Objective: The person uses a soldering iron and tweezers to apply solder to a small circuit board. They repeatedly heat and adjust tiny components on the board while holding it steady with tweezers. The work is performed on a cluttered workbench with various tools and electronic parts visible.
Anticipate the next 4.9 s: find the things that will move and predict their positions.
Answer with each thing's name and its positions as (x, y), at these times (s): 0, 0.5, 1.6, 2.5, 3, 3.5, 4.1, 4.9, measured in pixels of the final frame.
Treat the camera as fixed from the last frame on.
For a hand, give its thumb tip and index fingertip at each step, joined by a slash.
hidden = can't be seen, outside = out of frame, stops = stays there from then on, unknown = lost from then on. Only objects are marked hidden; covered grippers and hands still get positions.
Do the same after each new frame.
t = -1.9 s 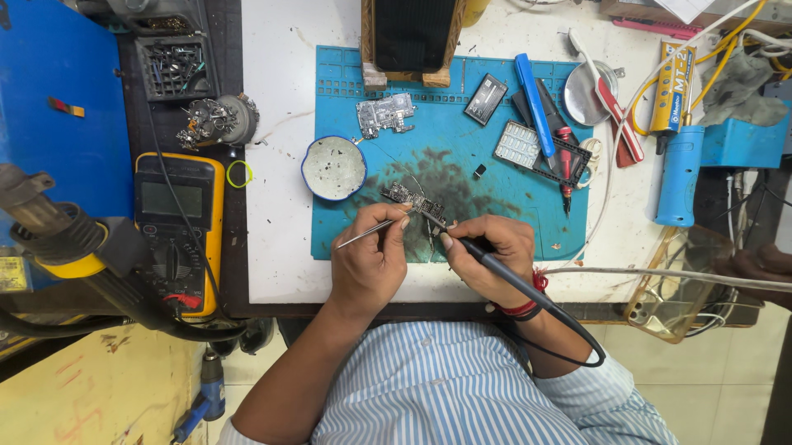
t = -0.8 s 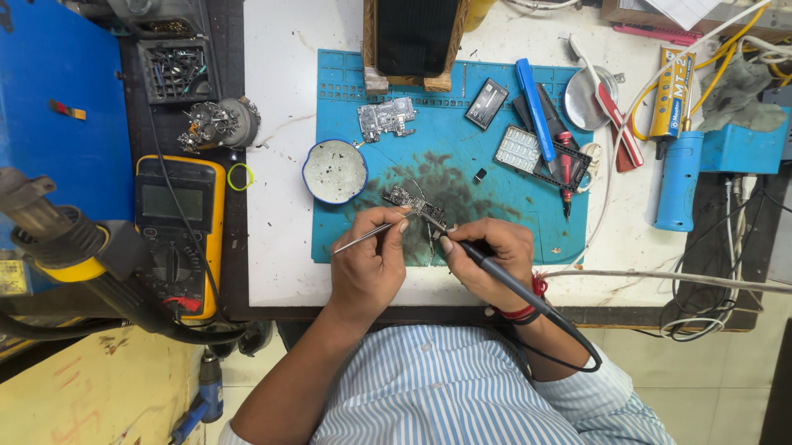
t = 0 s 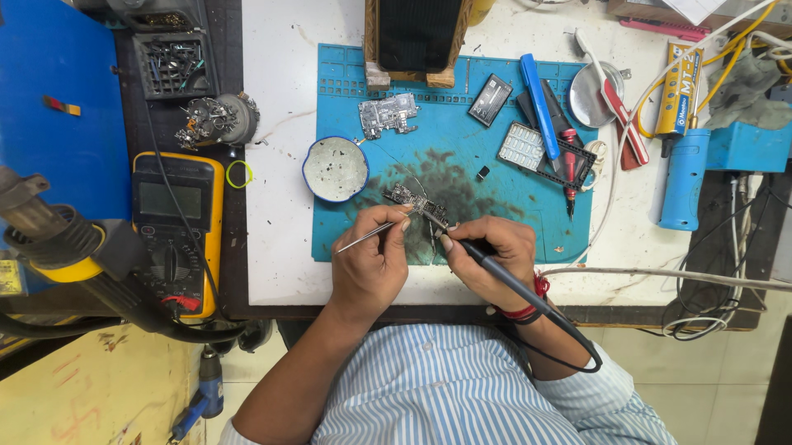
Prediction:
dark grey soldering iron: (494, 266) (487, 256) (498, 252) stops
right hand: (448, 240)/(455, 234) (453, 228)/(463, 216) (452, 224)/(463, 224) (454, 220)/(463, 220) stops

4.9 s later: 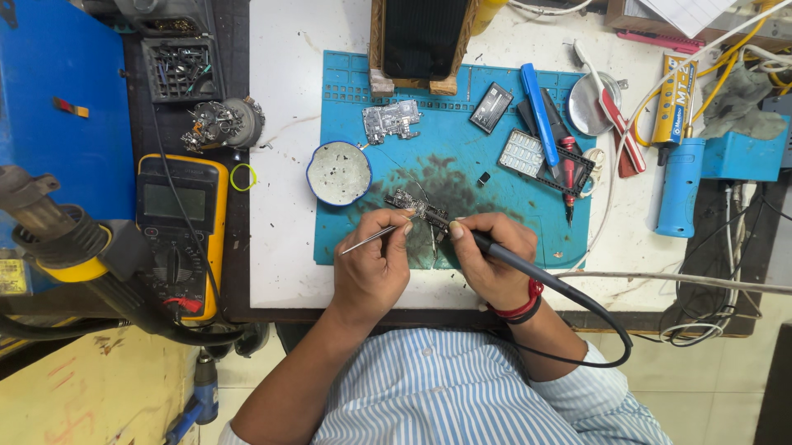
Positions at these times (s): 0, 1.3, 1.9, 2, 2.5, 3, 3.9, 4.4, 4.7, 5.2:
right hand: (455, 224)/(464, 224) (456, 225)/(466, 225) (455, 226)/(464, 224) (455, 226)/(463, 224) (455, 223)/(464, 221) (460, 225)/(467, 224) (457, 225)/(464, 226) (455, 227)/(462, 227) (458, 222)/(465, 219) (469, 225)/(482, 196)

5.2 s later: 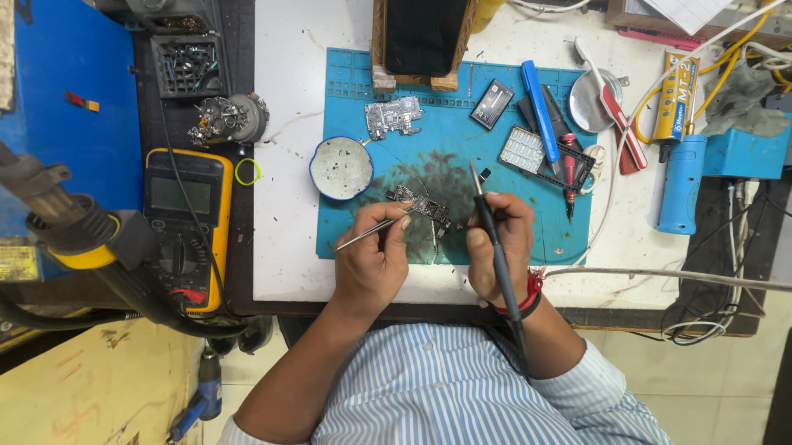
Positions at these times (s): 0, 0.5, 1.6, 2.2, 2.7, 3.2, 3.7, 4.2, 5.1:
dark grey soldering iron: (494, 241) (498, 255) (497, 255) (496, 256) (470, 261) (459, 249) (490, 245) (501, 257) (495, 257)
right hand: (471, 223)/(485, 194) (461, 229)/(464, 228) (455, 229)/(458, 229) (453, 230)/(459, 230) (439, 232)/(439, 220) (437, 225)/(438, 195) (458, 219)/(478, 192) (462, 232)/(469, 229) (457, 233)/(464, 233)

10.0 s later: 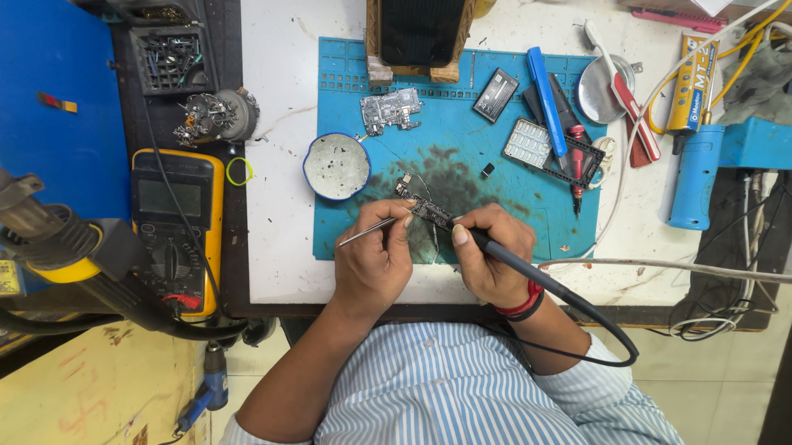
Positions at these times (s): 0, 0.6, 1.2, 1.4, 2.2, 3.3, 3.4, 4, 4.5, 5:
dark grey soldering iron: (499, 251) (514, 254) outside outside (510, 16) (499, 17) (522, 18) (485, 11) (545, 36) (525, 266)
metal tweezers: (370, 230) (371, 223) (386, 192) (388, 189) (382, 193) (380, 194) (380, 194) (378, 191) (378, 194) (322, 242)
small dark circuit board: (429, 211) (432, 208) (432, 183) (435, 185) (438, 190) (435, 189) (436, 190) (435, 189) (435, 192) (427, 197)
left hand: (405, 216)/(400, 211) (406, 211)/(401, 204) (410, 188)/(412, 181) (413, 184)/(416, 182) (413, 188)/(409, 189) (411, 186)/(406, 184) (412, 188)/(407, 187) (409, 186)/(404, 184) (409, 189)/(404, 187) (364, 229)/(373, 223)
right hand: (458, 224)/(464, 226) (477, 217)/(479, 201) outside outside (427, 22)/outside outside outside outside outside (510, 261)/(505, 237)

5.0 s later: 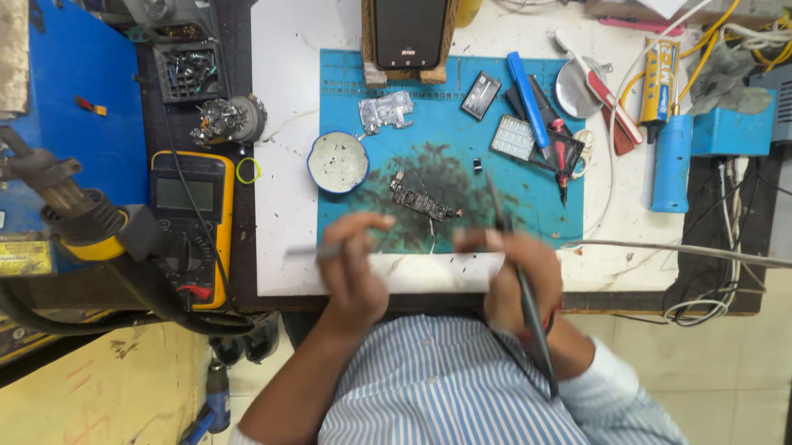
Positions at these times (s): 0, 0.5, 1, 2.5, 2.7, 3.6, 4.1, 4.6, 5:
dark grey soldering iron: (517, 266) hidden hidden (464, 129) (414, 96) (492, 250) (489, 260) stops
metal tweezers: (324, 250) hidden hidden (376, 278) (342, 260) (351, 233) (353, 248) (366, 235) (368, 239)
left hand: (364, 237)/(372, 231) outside (346, 423)/(350, 415) (382, 263)/(374, 244) (373, 258)/(362, 241) (376, 220)/(374, 196) (374, 230)/(368, 205) (392, 225)/(392, 216) (393, 227)/(393, 218)
right hand: (502, 261)/(497, 238) (665, 425)/(737, 411) (659, 406)/outside (424, 133)/(441, 97) (379, 116)/(390, 66) (458, 227)/(462, 212) (451, 234)/(459, 226) (449, 239)/(457, 232) (448, 239)/(455, 233)

